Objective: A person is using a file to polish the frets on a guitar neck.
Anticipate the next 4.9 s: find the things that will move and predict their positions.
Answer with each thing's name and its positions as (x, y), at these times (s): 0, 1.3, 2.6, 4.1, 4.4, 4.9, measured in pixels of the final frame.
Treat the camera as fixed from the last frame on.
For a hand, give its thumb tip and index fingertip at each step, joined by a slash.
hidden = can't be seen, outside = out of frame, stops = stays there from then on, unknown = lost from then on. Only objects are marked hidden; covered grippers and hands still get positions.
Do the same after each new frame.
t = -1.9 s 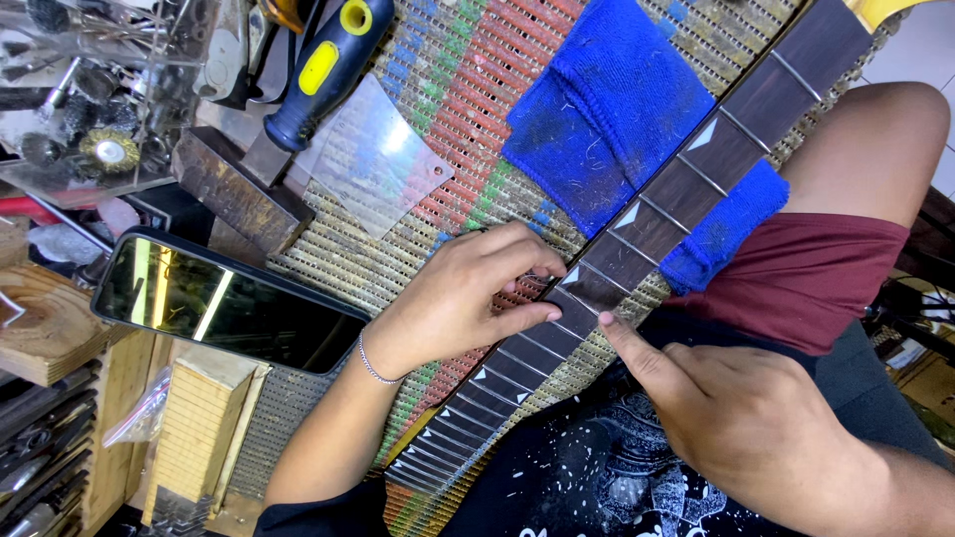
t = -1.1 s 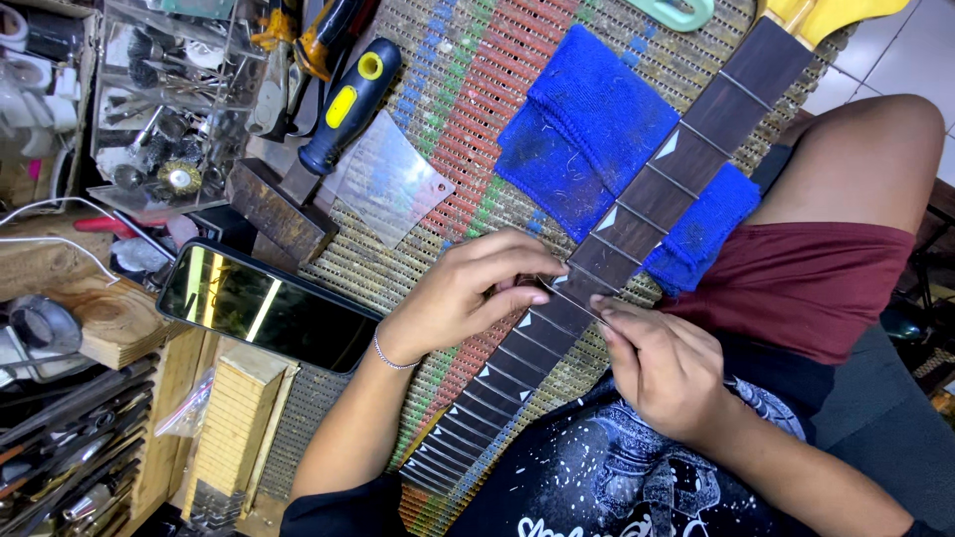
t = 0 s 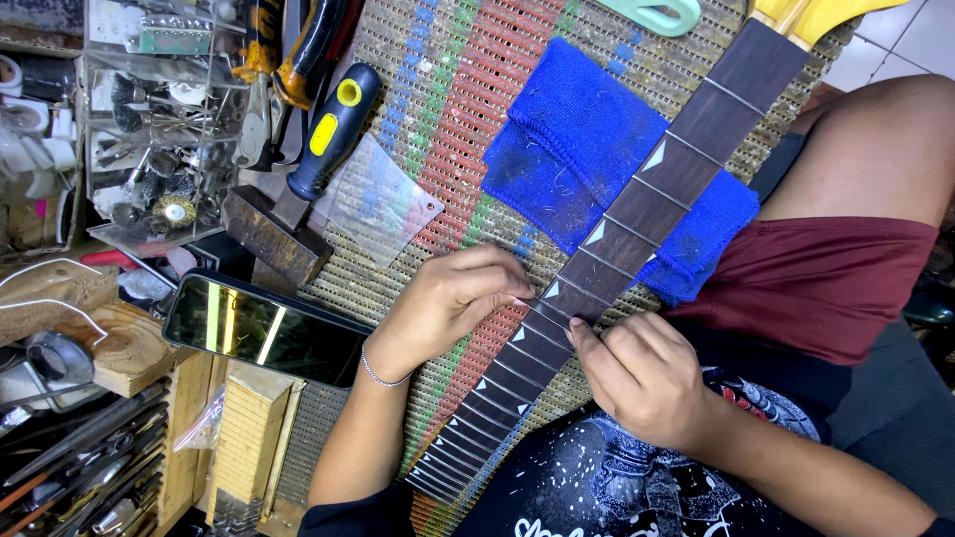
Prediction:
left hand: (519, 297)/(530, 297) (534, 297)/(536, 318) stops
right hand: (576, 340)/(571, 324) (583, 345)/(582, 334) (576, 334)/(583, 340) (586, 338)/(580, 340) (585, 333)/(585, 342) (588, 324)/(589, 338)

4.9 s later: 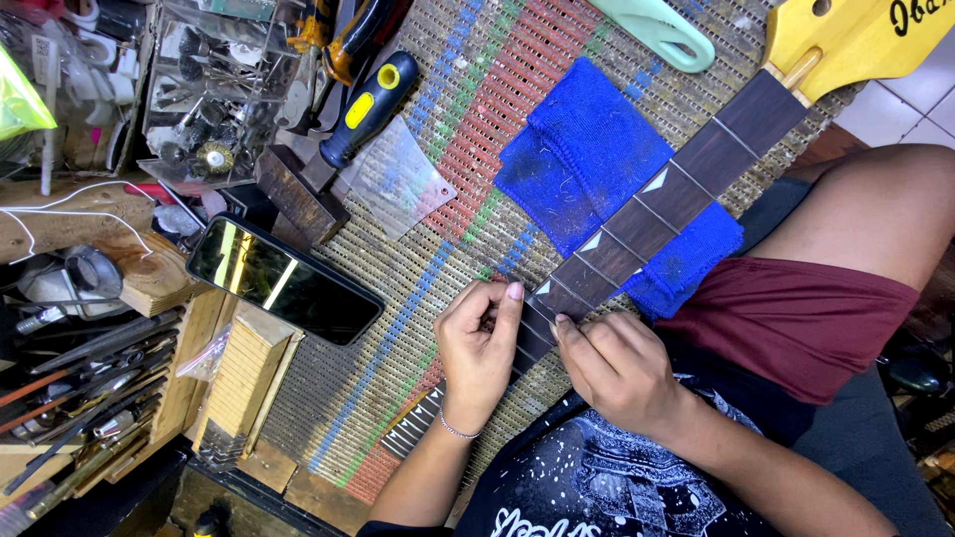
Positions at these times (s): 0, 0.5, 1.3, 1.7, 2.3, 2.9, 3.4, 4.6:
small metal fret file: (540, 306) (572, 296) (574, 335) (572, 338) (577, 344) (580, 346) (604, 362) (620, 381)
guitar neck with yellow headstock: (582, 280) (582, 280) (585, 289) (590, 294) (590, 293) (587, 290) (583, 288) (540, 335)
left hand: (517, 285)/(521, 307) (520, 280)/(524, 281) (570, 344)/(542, 287) (568, 344)/(547, 291) (566, 343)/(546, 290) (568, 343)/(545, 289) (568, 347)/(537, 283) (280, 264)/(158, 268)
right hand: (563, 319)/(561, 332) (585, 311)/(586, 319) (605, 378)/(591, 341) (599, 395)/(584, 349) (620, 401)/(592, 359) (624, 403)/(596, 360) (641, 424)/(626, 378) (659, 424)/(644, 385)

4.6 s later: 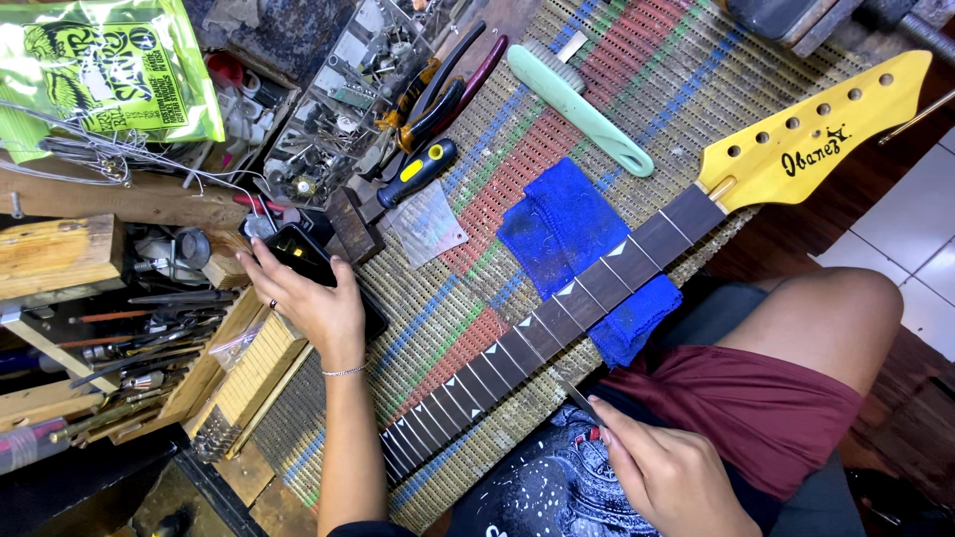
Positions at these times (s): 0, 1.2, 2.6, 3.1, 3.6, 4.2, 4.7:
small metal fret file: (579, 397) (573, 397) (576, 400) (577, 402) (576, 402) (577, 400) (565, 368)
guitar neck with yellow headstock: (558, 321) (558, 321) (558, 321) (558, 321) (558, 321) (558, 321) (520, 344)
left hand: (333, 261)/(253, 242) (270, 290)/(223, 293) (268, 265)/(156, 305) (314, 253)/(261, 222) (332, 257)/(257, 204) (327, 251)/(254, 202) (526, 367)/(497, 305)
right hand: (608, 440)/(597, 400) (598, 438)/(587, 397) (598, 439)/(589, 399) (600, 437)/(591, 400) (598, 440)/(590, 402) (599, 437)/(590, 399) (582, 403)/(576, 363)

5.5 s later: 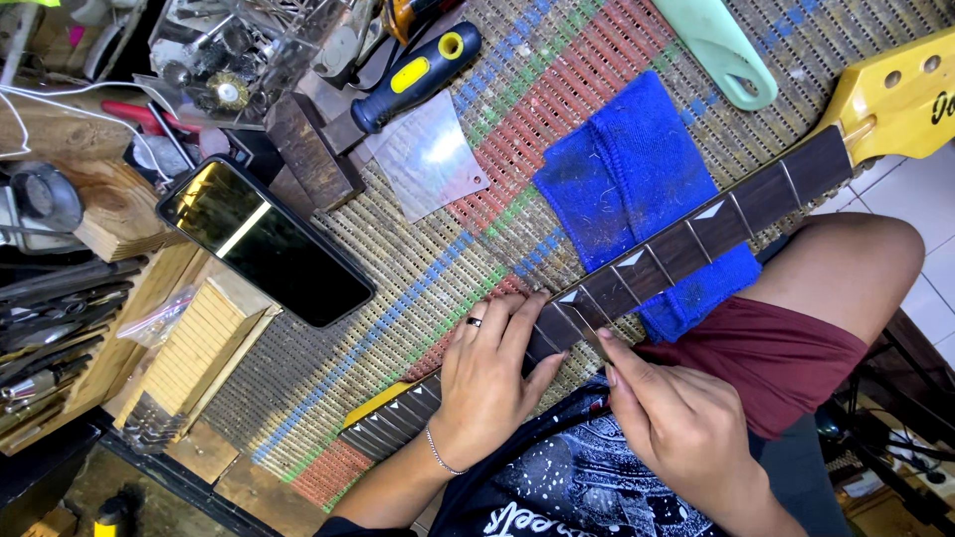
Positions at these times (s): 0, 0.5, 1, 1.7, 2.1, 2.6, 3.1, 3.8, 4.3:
small metal fret file: (591, 324) (583, 319) (591, 339) (613, 336) (598, 308) (589, 332) (588, 326) stops
left hand: (564, 352)/(542, 296) (560, 353)/(540, 293) (564, 351)/(543, 292) (566, 354)/(541, 291) (578, 350)/(543, 259) (570, 315)/(579, 306) (568, 303)/(582, 308) (558, 301)/(576, 302) (558, 300)/(576, 301)
right hand: (614, 375)/(608, 336) (607, 370)/(598, 331) (624, 394)/(606, 347) (632, 387)/(633, 347) (601, 363)/(619, 326) (595, 358)/(603, 355) (601, 347)/(599, 354) stops

